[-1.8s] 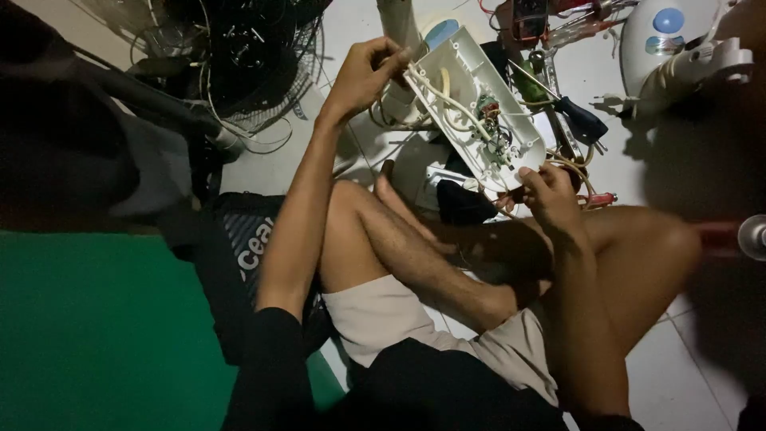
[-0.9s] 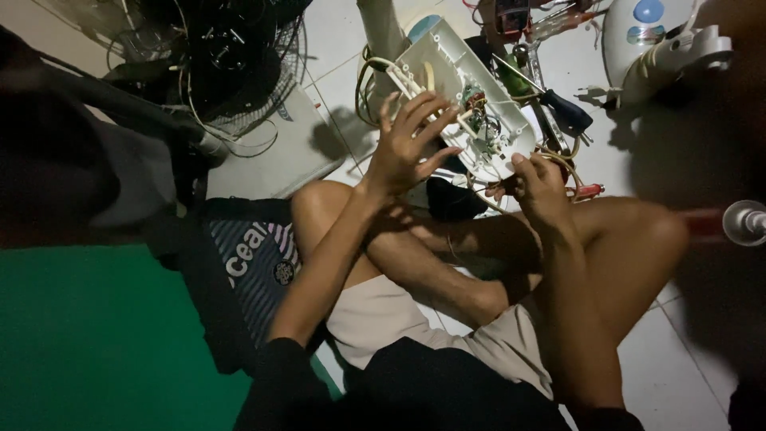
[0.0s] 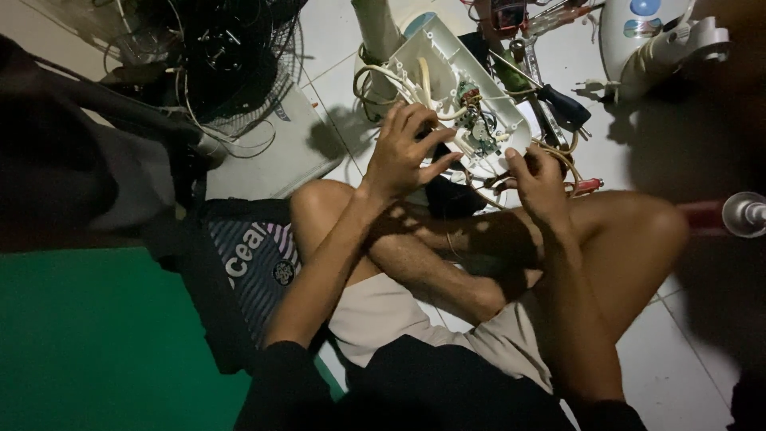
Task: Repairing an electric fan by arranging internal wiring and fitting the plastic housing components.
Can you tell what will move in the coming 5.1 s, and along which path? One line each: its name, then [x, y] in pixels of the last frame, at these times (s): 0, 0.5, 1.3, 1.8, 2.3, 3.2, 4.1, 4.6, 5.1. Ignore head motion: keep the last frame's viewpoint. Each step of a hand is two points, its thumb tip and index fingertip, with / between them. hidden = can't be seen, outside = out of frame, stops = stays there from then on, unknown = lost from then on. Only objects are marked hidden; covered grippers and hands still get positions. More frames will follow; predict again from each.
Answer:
left hand: [462, 151]/[451, 133] [458, 153]/[448, 134] [461, 158]/[451, 141] [461, 160]/[451, 144] [455, 161]/[449, 139] [433, 158]/[483, 145] [469, 176]/[471, 143] [472, 174]/[473, 135] [474, 172]/[478, 133]
right hand: [510, 152]/[508, 149] [489, 154]/[486, 144] [489, 143]/[496, 132] [493, 143]/[495, 133] [491, 149]/[488, 139] [487, 159]/[496, 162] [500, 157]/[498, 146] [492, 153]/[487, 146] [497, 153]/[497, 143]

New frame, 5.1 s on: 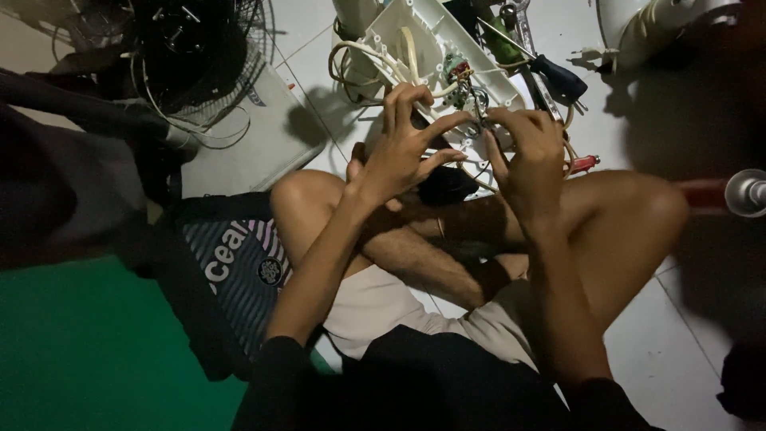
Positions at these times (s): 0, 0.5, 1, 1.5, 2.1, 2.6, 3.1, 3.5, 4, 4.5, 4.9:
left hand: [465, 154]/[469, 112] [466, 152]/[472, 109] [446, 137]/[470, 110] [372, 52]/[363, 46] [370, 22]/[369, 29] [361, 28]/[369, 41] [345, 28]/[341, 7] [426, 125]/[447, 92] [428, 123]/[448, 103] [406, 116]/[445, 82] [415, 114]/[445, 81]
right hand: [490, 133]/[489, 121] [487, 131]/[485, 112] [488, 138]/[484, 113] [486, 140]/[488, 118] [483, 145]/[480, 124] [486, 142]/[483, 118] [486, 145]/[481, 122] [485, 148]/[481, 119] [486, 140]/[500, 96] [477, 143]/[482, 135] [477, 138]/[481, 120]

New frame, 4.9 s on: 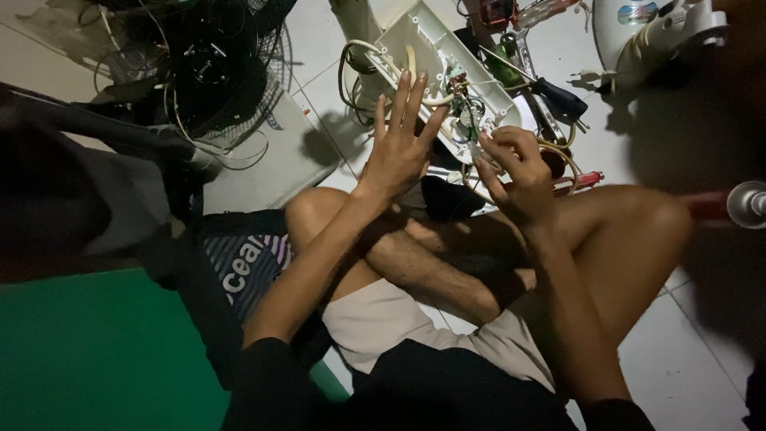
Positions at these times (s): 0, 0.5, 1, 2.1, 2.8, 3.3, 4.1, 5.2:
left hand: [418, 134]/[446, 103] [412, 137]/[440, 104] [412, 127]/[469, 109] [367, 45]/[361, 60] [359, 44]/[368, 60] [361, 46]/[364, 64] [364, 49]/[375, 55] [424, 95]/[373, 40]
right hand: [478, 156]/[480, 139] [452, 185]/[464, 154] [472, 171]/[467, 156] [480, 184]/[466, 169] [480, 175]/[460, 149] [473, 165]/[457, 138] [447, 160]/[438, 127] [443, 154]/[424, 113]

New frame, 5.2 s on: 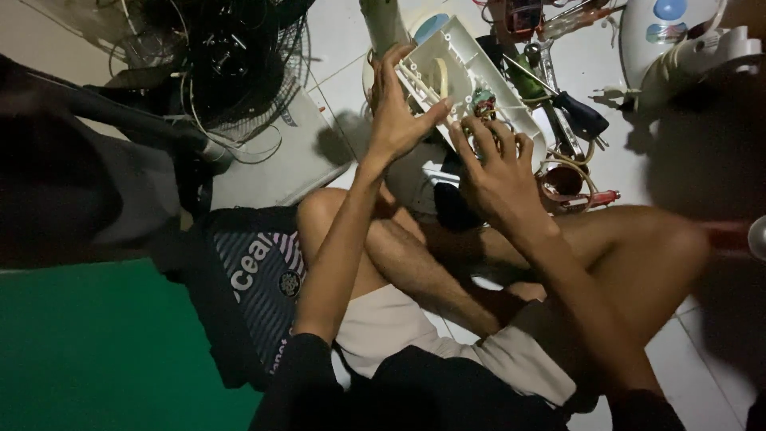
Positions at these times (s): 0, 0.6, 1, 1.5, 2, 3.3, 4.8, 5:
white plastic fan housing with wiring: [472, 101] [451, 110] [455, 110] [444, 114] [455, 127] stops
left hand: [454, 103]/[409, 45] [427, 107]/[393, 47] [433, 106]/[397, 41] [421, 103]/[380, 51] [430, 117]/[414, 90] [429, 115]/[401, 92] [426, 119]/[410, 89] [430, 121]/[416, 91]
right hand: [470, 163]/[457, 121] [536, 208]/[534, 204] [513, 241]/[506, 229] [489, 246]/[487, 237] [503, 240]/[506, 238] [500, 232]/[499, 233] [508, 230]/[505, 234] [520, 208]/[540, 215]

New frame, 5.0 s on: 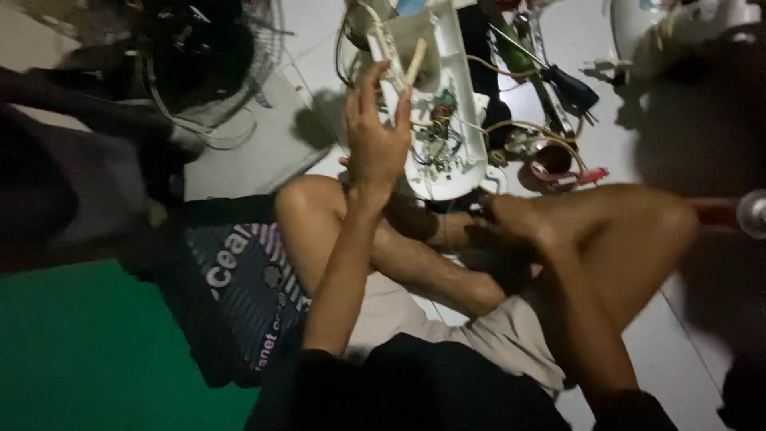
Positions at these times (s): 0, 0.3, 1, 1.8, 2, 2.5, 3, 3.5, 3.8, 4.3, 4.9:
white plastic fan housing with wiring: [432, 103] [428, 108] [426, 113] [429, 106] [415, 102] [411, 101] [417, 99] [425, 101] [433, 100] [429, 102] [436, 99]
left hand: [408, 98]/[391, 65] [404, 99]/[387, 68] [400, 107]/[383, 79] [400, 107]/[379, 79] [386, 95]/[366, 67] [384, 94]/[365, 69] [388, 89]/[370, 66] [398, 94]/[377, 67] [403, 93]/[383, 65] [401, 97]/[379, 69] [404, 96]/[414, 140]
right hand: [506, 191]/[528, 197] [590, 168]/[593, 152] [556, 169]/[556, 154] [548, 150]/[567, 158] [567, 159]/[579, 153] [586, 162]/[587, 167] [562, 162]/[561, 170] [558, 163]/[566, 163] [476, 154]/[482, 152] [443, 158]/[446, 152] [444, 167]/[443, 159]

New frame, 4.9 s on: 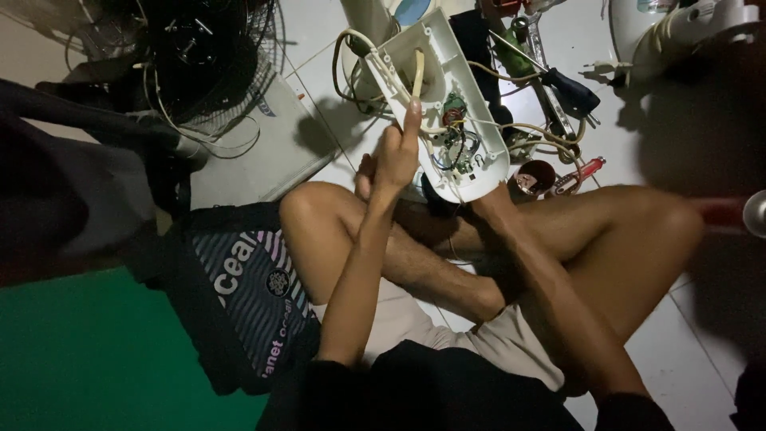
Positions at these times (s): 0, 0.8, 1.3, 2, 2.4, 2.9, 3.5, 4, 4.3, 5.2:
white plastic fan housing with wiring: [444, 108] [444, 118] [427, 107] [438, 119] [436, 119] [413, 120] [422, 123] stops
left hand: [414, 106]/[423, 149] [418, 110]/[415, 138] [395, 96]/[399, 137] [409, 116]/[407, 127] [408, 116]/[407, 161] [386, 113]/[393, 102] [394, 111]/[411, 118] [396, 116]/[411, 134] [394, 119]/[411, 126] [396, 123]/[411, 135]
right hand: [453, 175]/[451, 167] [460, 284]/[450, 271] [463, 265]/[461, 274] [456, 283]/[456, 283] [480, 268]/[476, 261] [568, 157]/[573, 149] [543, 176]/[547, 178] [555, 173]/[554, 173] [556, 172]/[557, 172] [551, 176]/[542, 157]

